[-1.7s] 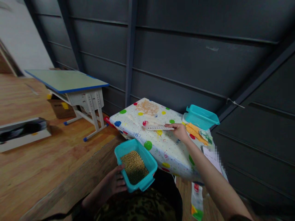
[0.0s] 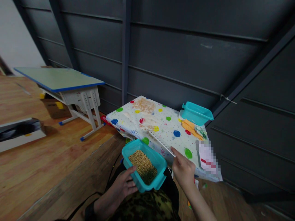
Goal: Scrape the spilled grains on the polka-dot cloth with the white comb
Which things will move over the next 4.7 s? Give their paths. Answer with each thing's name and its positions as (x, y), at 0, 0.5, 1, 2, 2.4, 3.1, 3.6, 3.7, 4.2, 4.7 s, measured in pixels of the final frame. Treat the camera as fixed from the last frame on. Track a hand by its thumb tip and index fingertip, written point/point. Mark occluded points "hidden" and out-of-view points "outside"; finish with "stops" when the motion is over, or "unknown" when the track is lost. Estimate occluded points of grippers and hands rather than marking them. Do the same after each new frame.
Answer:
white slotted plastic comb: (161, 144) (154, 143) (156, 149) (159, 147) (157, 146) (158, 136) (156, 137) (155, 139) (154, 139) (157, 139)
teal plastic container of beans: (144, 165) (144, 164) (143, 163) (143, 163) (144, 163) (142, 161) (141, 160) stops
left hand: (136, 166)/(136, 169) (135, 165)/(137, 168) (134, 165)/(137, 167) (136, 164)/(137, 167) (135, 163)/(137, 167) (134, 163)/(136, 165) (133, 161)/(135, 164) stops
right hand: (177, 157)/(169, 148) (172, 154)/(161, 146) (175, 162)/(165, 152) (174, 154)/(165, 148) (172, 156)/(163, 150) (169, 144)/(165, 142) (168, 146)/(163, 143) (168, 147)/(163, 144) (167, 145)/(162, 143) (171, 147)/(165, 144)

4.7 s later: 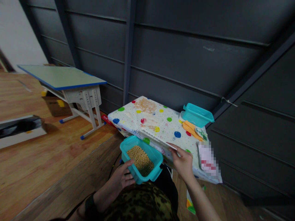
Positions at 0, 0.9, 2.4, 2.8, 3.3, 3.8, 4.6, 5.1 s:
white slotted plastic comb: (158, 139) (158, 129) (157, 133) (158, 134) (158, 137) (160, 141) stops
right hand: (171, 148)/(166, 144) (170, 136)/(166, 134) (169, 139)/(165, 136) (168, 140)/(165, 137) (170, 143)/(165, 140) (171, 147)/(167, 144) (172, 150)/(166, 147) (173, 151)/(168, 148)

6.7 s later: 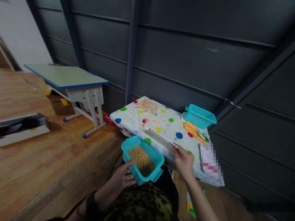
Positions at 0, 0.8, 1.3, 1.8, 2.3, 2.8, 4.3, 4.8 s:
white slotted plastic comb: (162, 139) (158, 137) (157, 137) (157, 138) (157, 138) (158, 140) (164, 128) (171, 125)
teal plastic container of beans: (142, 160) (141, 158) (141, 158) (141, 158) (141, 158) (141, 158) (138, 158) (134, 158)
left hand: (133, 160)/(136, 163) (131, 159)/(134, 162) (132, 158)/(134, 161) (132, 158)/(134, 162) (132, 158)/(135, 161) (132, 157)/(134, 161) (130, 158)/(130, 160) (124, 158)/(125, 162)
right hand: (174, 147)/(170, 144) (170, 145)/(165, 143) (170, 145)/(166, 142) (169, 146)/(166, 144) (169, 145)/(165, 144) (169, 147)/(166, 145) (172, 137)/(171, 136) (176, 134)/(175, 134)

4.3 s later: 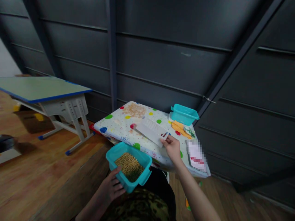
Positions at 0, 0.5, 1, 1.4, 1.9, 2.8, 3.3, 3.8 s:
white slotted plastic comb: (152, 130) (159, 126) (148, 116) (144, 111) (143, 114) (143, 117) (143, 116) (137, 125)
teal plastic container of beans: (129, 166) (125, 167) (119, 165) (120, 166) (120, 166) (120, 166) (120, 166) hidden
left hand: (120, 168)/(121, 170) (113, 168)/(115, 173) (106, 166)/(112, 169) stops
right hand: (160, 139)/(160, 138) (164, 134)/(163, 135) (156, 123)/(154, 125) (151, 116)/(150, 118) (149, 117)/(149, 119) (149, 120)/(148, 119) (150, 120)/(150, 120) (145, 130)/(145, 127)

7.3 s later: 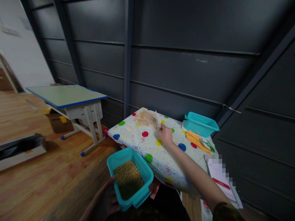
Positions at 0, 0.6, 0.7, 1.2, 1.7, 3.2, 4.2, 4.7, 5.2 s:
white slotted plastic comb: (158, 122) (153, 121) (154, 122) (155, 124) (155, 124) (152, 129) (152, 130) (156, 123) (152, 125)
right hand: (161, 129)/(159, 128) (162, 129)/(159, 127) (162, 129)/(159, 127) (164, 129)/(163, 130) (164, 129)/(164, 130) (162, 132)/(162, 133) (160, 133)/(160, 131) (163, 127)/(163, 125) (157, 128)/(159, 127)

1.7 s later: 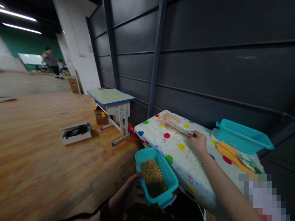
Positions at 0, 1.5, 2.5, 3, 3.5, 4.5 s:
white slotted plastic comb: (179, 128) (176, 133) (175, 133) (180, 127) (176, 128) (177, 126)
right hand: (189, 134)/(188, 136) (186, 137)/(186, 138) (183, 138)/(184, 136) (187, 132)/(188, 130) (180, 132)/(183, 131) (186, 132)/(189, 134)

